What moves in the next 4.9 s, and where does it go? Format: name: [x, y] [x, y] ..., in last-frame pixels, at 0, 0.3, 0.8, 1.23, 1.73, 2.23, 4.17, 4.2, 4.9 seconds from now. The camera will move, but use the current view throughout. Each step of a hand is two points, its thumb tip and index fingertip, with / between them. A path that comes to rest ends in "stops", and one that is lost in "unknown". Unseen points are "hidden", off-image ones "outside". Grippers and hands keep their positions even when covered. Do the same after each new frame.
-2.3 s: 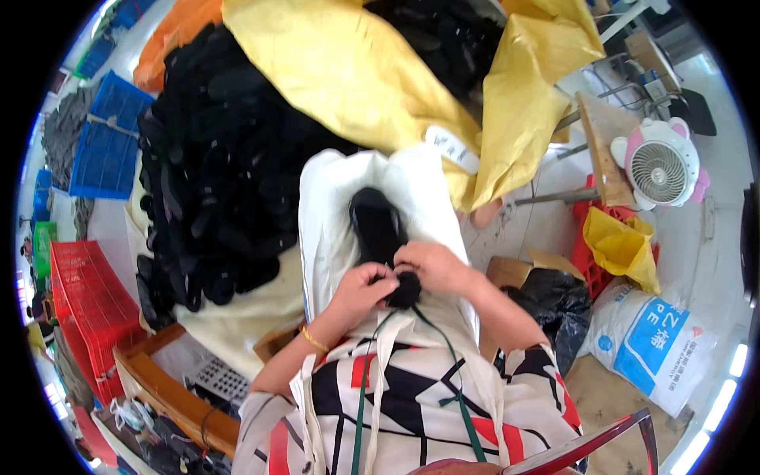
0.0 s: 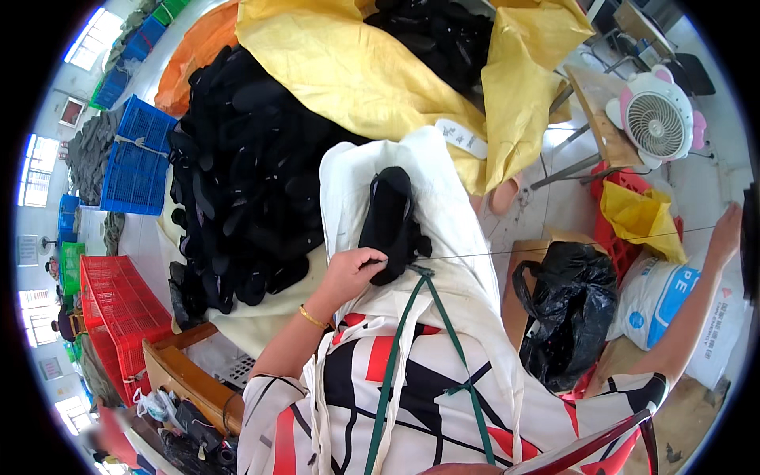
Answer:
needle with black thread: [570, 243] [559, 236] [389, 257] [389, 259] [389, 258] [387, 258] [461, 217] [437, 215] [386, 258]
right hand: [744, 209]/[743, 209] [655, 182]/[658, 174] [400, 260]/[396, 255] [402, 263]/[395, 256] [399, 260]/[394, 256] [391, 257]/[394, 249] [472, 181]/[467, 178] [441, 204]/[434, 200] [400, 262]/[393, 258]

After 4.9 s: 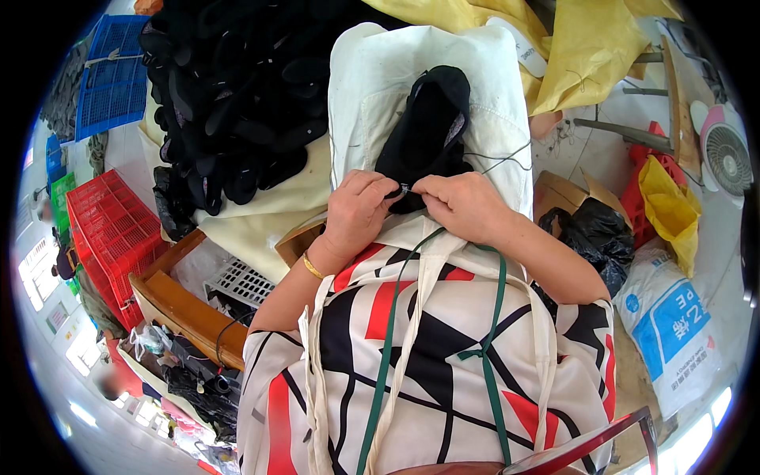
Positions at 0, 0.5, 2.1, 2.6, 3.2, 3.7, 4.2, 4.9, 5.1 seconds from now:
black cloth shoe: [426, 134] [426, 131] [428, 137] [426, 138] [425, 138] [415, 133] [363, 141] [393, 143] [393, 143]
needle with black thread: [411, 189] [405, 185] [561, 79] [541, 105] [527, 122] [424, 151] [542, 127] [391, 75] [383, 85]
left hand: [391, 197]/[393, 186] [385, 199]/[395, 189] [398, 197]/[404, 183] [392, 194]/[402, 187] [395, 187]/[395, 174] [393, 197]/[381, 193] [310, 91]/[317, 78] [370, 116]/[359, 115] [370, 127]/[359, 116]

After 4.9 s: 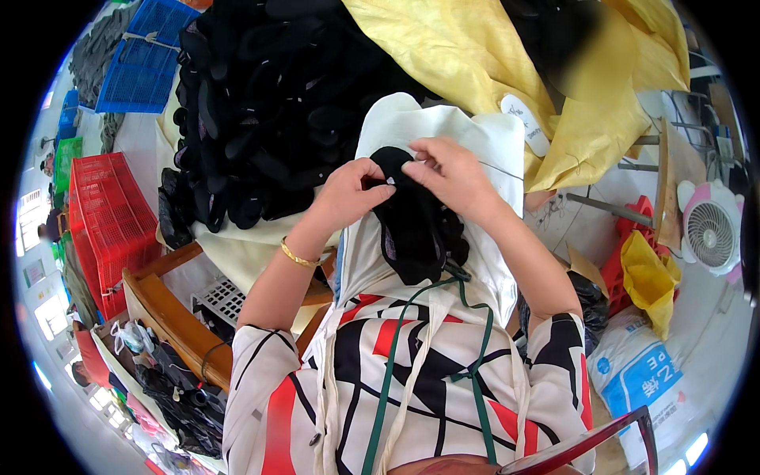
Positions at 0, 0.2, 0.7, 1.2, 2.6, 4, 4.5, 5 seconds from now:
needle with black thread: [417, 156] [408, 163] [414, 175] [438, 181] [494, 210] [403, 193] [401, 188] [399, 186]
left hand: [391, 188]/[380, 183] [389, 197]/[381, 185] [394, 202]/[388, 190] [392, 174]/[388, 185] [397, 188]/[400, 177] [385, 178]/[382, 184] stops
right hand: [413, 168]/[413, 155] [407, 191]/[404, 177] [409, 199]/[412, 187] [442, 195]/[456, 192] [483, 233]/[478, 235] [412, 203]/[411, 200] [409, 198]/[412, 195] [410, 197]/[413, 194]

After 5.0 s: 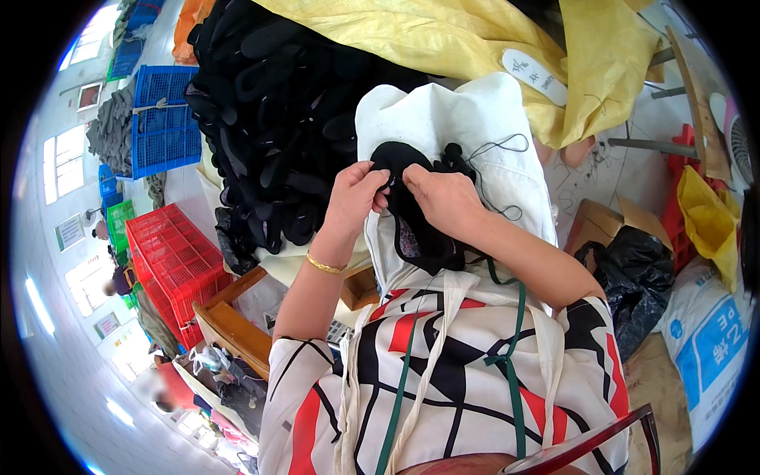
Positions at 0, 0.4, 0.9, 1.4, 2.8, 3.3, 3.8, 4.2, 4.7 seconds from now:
black cloth shoe: [413, 214] [414, 213] [415, 212] [418, 216] [421, 208] [426, 208] [426, 209] [423, 213] [403, 238]
needle with black thread: [400, 178] [400, 177] [401, 176] [392, 163] hidden [544, 156] [437, 142] [424, 128] [426, 231]
left hand: [387, 171]/[388, 179] [387, 171]/[389, 176] [386, 170]/[390, 178] [389, 172]/[391, 179] [396, 167]/[392, 178] [400, 174]/[395, 159] [409, 188]/[400, 164] [403, 178]/[394, 155] [419, 188]/[427, 173]
right hand: [413, 187]/[417, 183] [414, 182]/[415, 179] [413, 184]/[415, 178] [401, 164]/[402, 163] unknown

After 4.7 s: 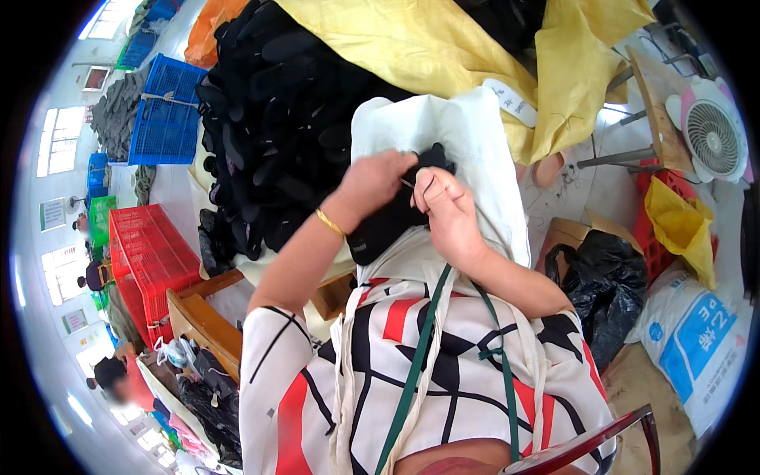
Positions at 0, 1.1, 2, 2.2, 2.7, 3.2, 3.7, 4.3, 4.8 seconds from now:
black cloth shoe: [386, 220] [418, 232] [409, 235] [410, 235] [406, 237] [413, 224] stops
needle with black thread: [411, 185] [580, 227] [432, 190] [430, 193] [422, 198] [583, 215] [571, 240] [580, 242] [474, 205]
left hand: [403, 176]/[411, 162] [432, 210]/[426, 215] [421, 204]/[418, 209] [419, 203]/[418, 207] [421, 204]/[420, 206] [406, 196]/[407, 203] [417, 204]/[399, 207] [426, 200]/[416, 188] [414, 191]/[409, 181]
right hand: [423, 176]/[420, 201] [601, 230]/[607, 226] [447, 201]/[446, 200] [445, 203]/[443, 201] [430, 193]/[432, 193] [679, 220]/[675, 220] [697, 253]/[695, 255] [724, 273]/[728, 268] [482, 214]/[483, 199]

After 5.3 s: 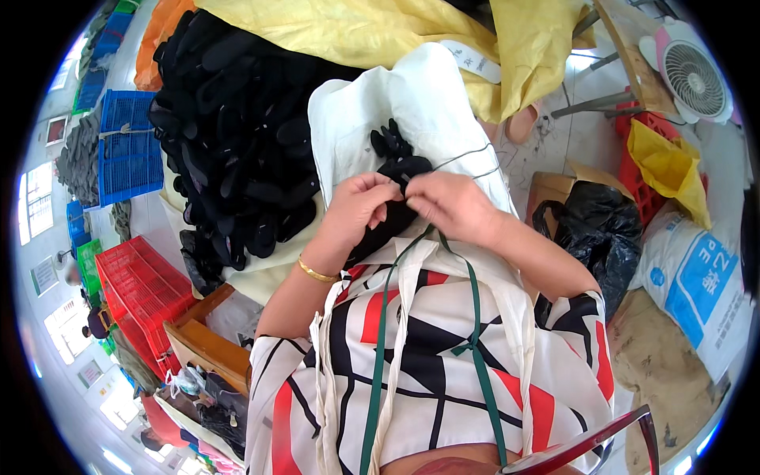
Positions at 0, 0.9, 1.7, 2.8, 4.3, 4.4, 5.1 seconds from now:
needle with black thread: [405, 194] [385, 187] [559, 161] [584, 130] [467, 185] [456, 187] [448, 203]
left hand: [394, 185]/[396, 193] [388, 195]/[384, 200] [387, 180]/[386, 183] [392, 173]/[388, 171] [388, 163]/[383, 164] stops
right hand: [413, 207]/[412, 194] [390, 181]/[390, 179] [696, 156]/[690, 155] unknown

